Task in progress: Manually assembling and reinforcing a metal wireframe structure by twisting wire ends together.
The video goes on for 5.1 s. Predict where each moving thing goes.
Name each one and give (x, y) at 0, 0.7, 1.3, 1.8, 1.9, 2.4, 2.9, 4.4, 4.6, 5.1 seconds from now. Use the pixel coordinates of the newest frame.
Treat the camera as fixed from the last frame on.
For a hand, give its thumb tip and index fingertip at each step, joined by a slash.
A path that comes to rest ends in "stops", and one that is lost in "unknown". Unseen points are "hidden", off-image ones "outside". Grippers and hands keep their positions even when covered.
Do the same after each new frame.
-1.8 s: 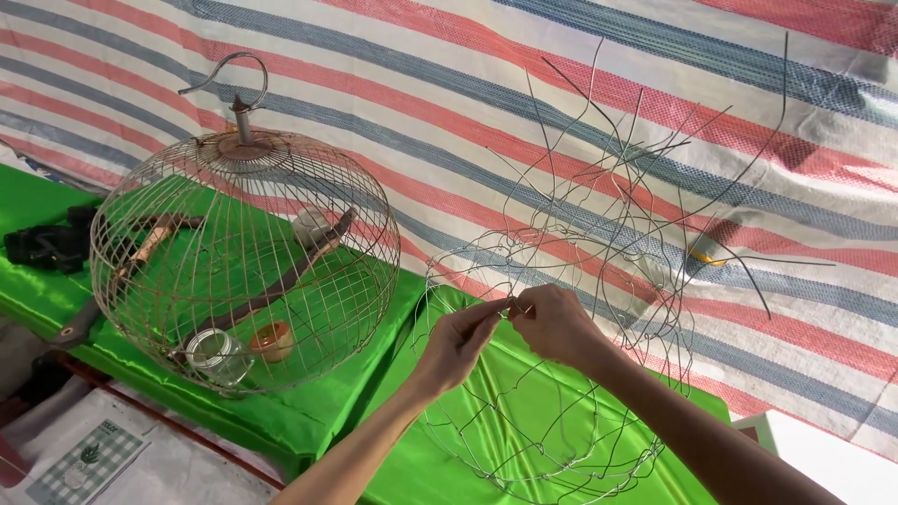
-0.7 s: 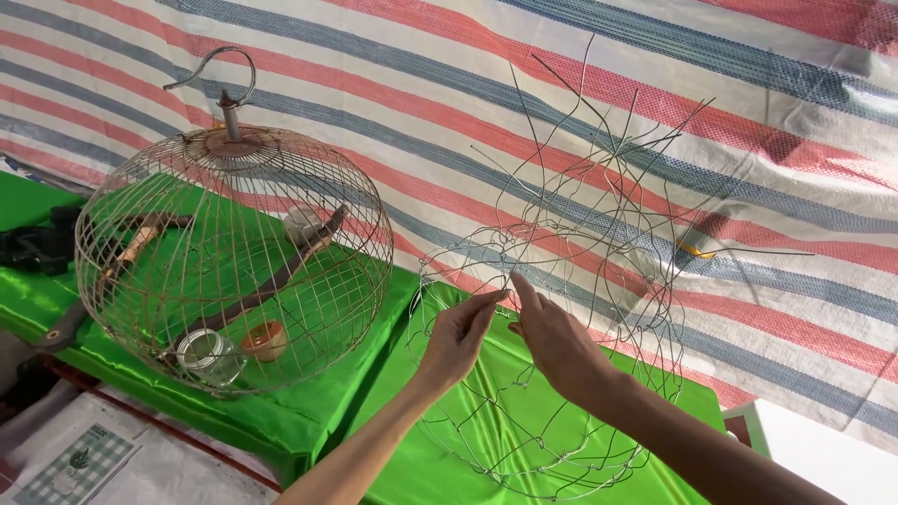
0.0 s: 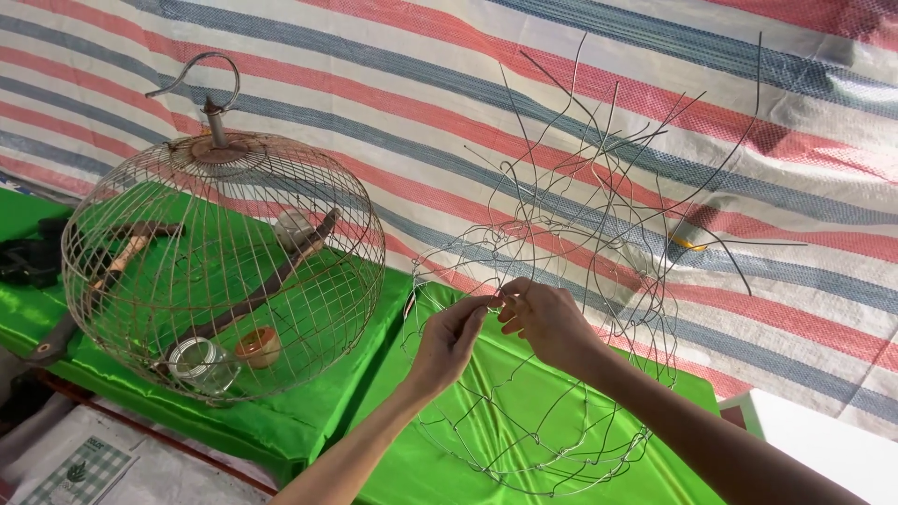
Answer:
unfinished wire frame basket: (550, 309) (547, 310) (557, 306) (552, 308) (551, 312) (553, 313) (555, 315) (558, 318) (572, 324) (564, 323)
left hand: (481, 312)/(501, 298) (482, 316)/(500, 304) (465, 350)/(471, 340) (467, 354)/(476, 340) (465, 353)/(474, 334) (471, 359)/(481, 334) (473, 360)/(482, 344) (504, 287)/(496, 251) (491, 291)/(481, 251) (432, 295)/(423, 269)
right hand: (514, 297)/(500, 300) (520, 285)/(509, 309) (512, 285)/(521, 296) (509, 278)/(521, 291) (511, 267)/(520, 293) (508, 284)/(526, 272) (520, 282)/(527, 264) (643, 295)/(665, 253) (679, 320)/(693, 271) (715, 330)/(689, 307)

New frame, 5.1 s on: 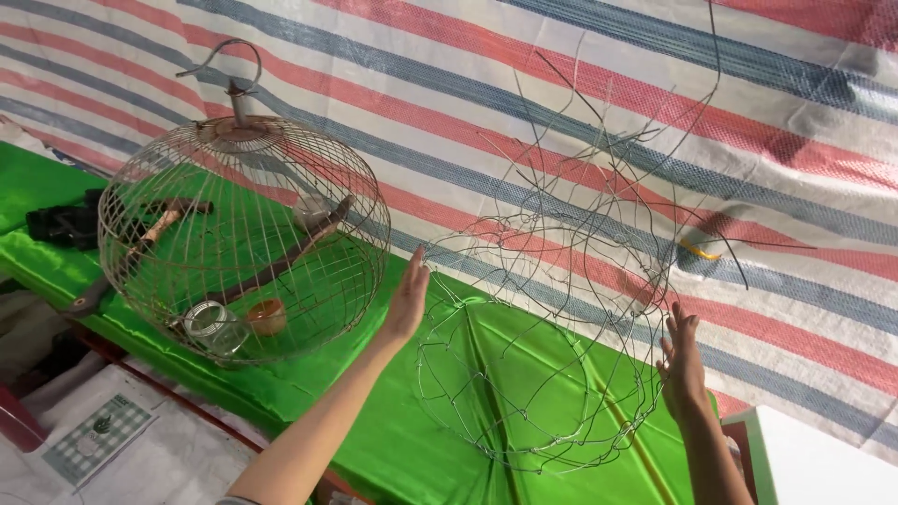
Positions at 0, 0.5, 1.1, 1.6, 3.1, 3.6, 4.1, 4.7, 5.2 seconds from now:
unfinished wire frame basket: (550, 306) (546, 299) (542, 295) (537, 296) (532, 301) (536, 295) (542, 297) (548, 301) (552, 299)
left hand: (425, 267)/(422, 245) (454, 247)/(439, 220) (448, 228)/(437, 240) (442, 224)/(434, 236) (439, 223)/(440, 226) (435, 223)/(433, 219) (444, 233)/(433, 215) (451, 241)/(431, 219) (507, 250)/(514, 221)
right hand: (695, 322)/(677, 302) (662, 320)/(666, 300) (650, 321)/(661, 299) (642, 322)/(657, 298) (648, 315)/(637, 271) (669, 319)/(669, 274) (665, 318)/(671, 295) (654, 308)/(669, 283) (666, 326)/(686, 288)

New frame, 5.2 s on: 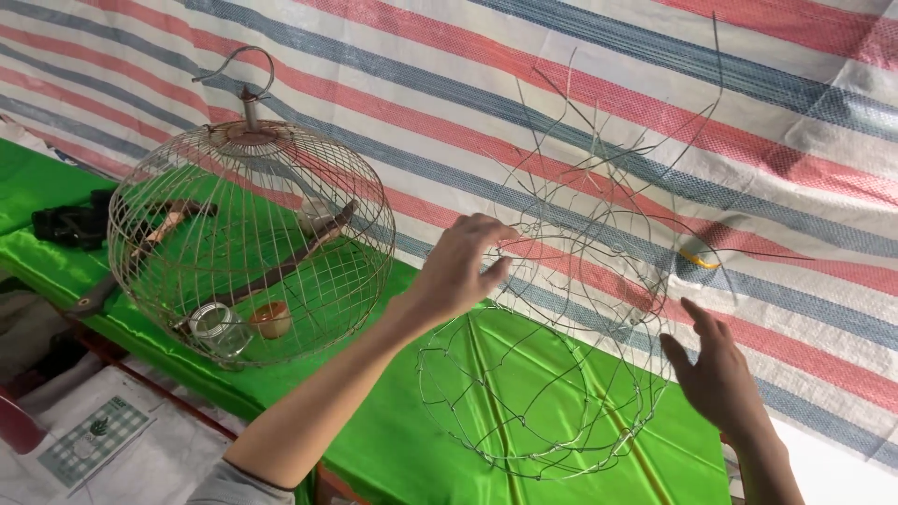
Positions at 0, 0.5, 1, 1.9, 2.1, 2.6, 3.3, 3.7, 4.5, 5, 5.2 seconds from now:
unfinished wire frame basket: (550, 311) (540, 317) (539, 316) (539, 304) (540, 303) (535, 304) (547, 308) (545, 294) (545, 294) (544, 306) (547, 295)
left hand: (505, 262)/(512, 233) (513, 263)/(509, 238) (511, 266)/(517, 231) (501, 227)/(511, 217) (498, 218)/(511, 204) (508, 244)/(511, 229) (452, 239)/(462, 224) (427, 243)/(424, 229) (388, 269)/(397, 266) (403, 340)/(418, 332) (414, 349)/(419, 329)
right hand: (665, 340)/(685, 302) (631, 324)/(657, 281) (633, 312)/(665, 271) (615, 310)/(640, 274) (613, 310)/(637, 273) (629, 293)/(644, 262) (679, 272)/(663, 251) (708, 303)/(687, 291) (672, 387)/(646, 375) (598, 439)/(588, 429) (590, 434)/(583, 422)

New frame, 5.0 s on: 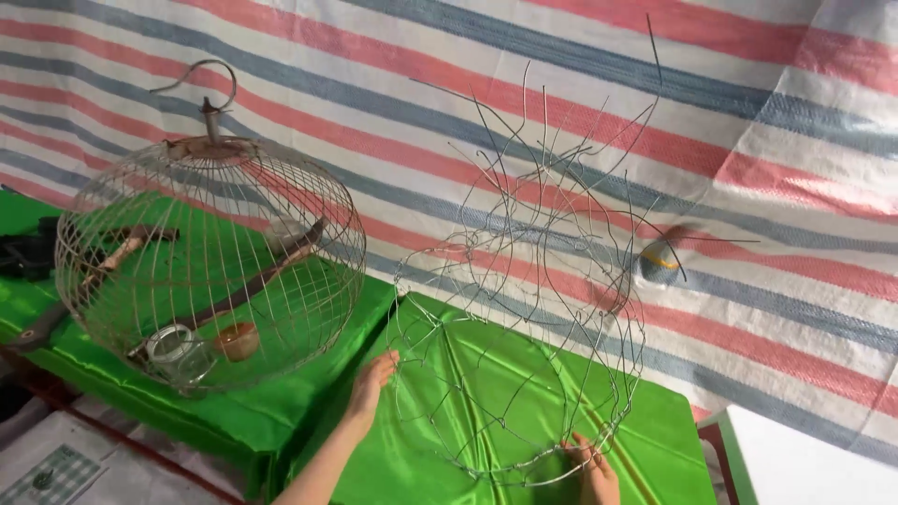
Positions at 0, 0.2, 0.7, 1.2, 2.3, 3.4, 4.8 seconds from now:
unfinished wire frame basket: (519, 311) (521, 300) (525, 297) (523, 293) (507, 296) (517, 309) (517, 311)
left hand: (383, 361)/(397, 352) (395, 370)/(399, 349) (397, 372)/(404, 352) (403, 363)/(407, 354) (380, 372)/(384, 362) (519, 201)/(513, 182) (527, 202)/(514, 186)
right hand: (586, 441)/(575, 433) (577, 437)/(569, 426) (587, 443)/(574, 427) (579, 426)/(560, 429) (602, 258)/(640, 214) (562, 228)/(569, 213) (559, 226)/(550, 237)

